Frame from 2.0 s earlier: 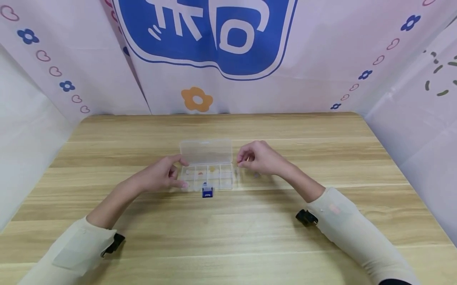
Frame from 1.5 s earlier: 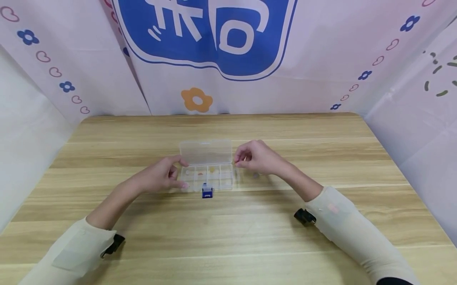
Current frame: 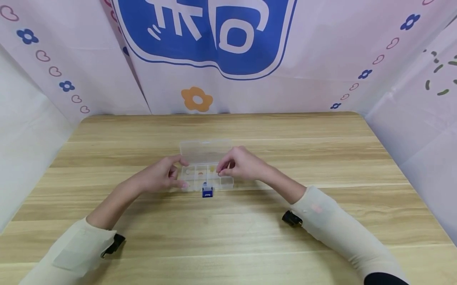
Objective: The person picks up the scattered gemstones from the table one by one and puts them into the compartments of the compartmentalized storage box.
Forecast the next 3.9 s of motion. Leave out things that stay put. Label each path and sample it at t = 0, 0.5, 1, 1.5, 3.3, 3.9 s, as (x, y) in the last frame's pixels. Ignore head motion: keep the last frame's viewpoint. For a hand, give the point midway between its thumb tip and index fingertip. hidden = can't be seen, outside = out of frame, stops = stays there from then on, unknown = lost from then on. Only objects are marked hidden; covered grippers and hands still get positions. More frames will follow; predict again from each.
right hand: (213, 174) (210, 175) (207, 177) (208, 176) (249, 171) (252, 172)

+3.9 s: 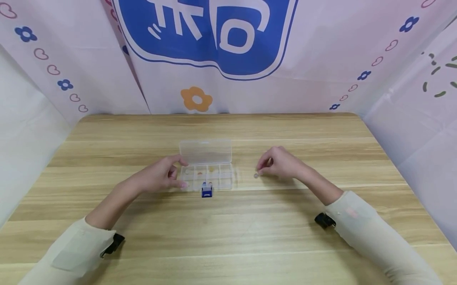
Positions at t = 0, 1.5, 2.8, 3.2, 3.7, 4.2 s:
small pale pink gemstone: hidden (253, 164) (252, 166) (250, 166) (245, 165) (240, 165)
right hand: (252, 172) (248, 162) (245, 167) (242, 167) (239, 166) (233, 166)

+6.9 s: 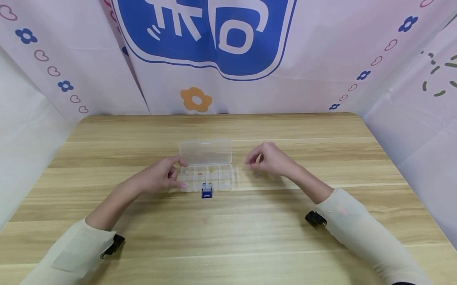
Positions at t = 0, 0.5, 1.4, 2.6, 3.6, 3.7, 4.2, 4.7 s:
small lavender-gray gemstone: (256, 176) (256, 176) (253, 175) (242, 169) (237, 169) (237, 169) (231, 171) (228, 174)
right hand: (241, 167) (248, 175) (247, 175) (236, 169) (232, 169) (231, 169) (226, 172) (223, 174)

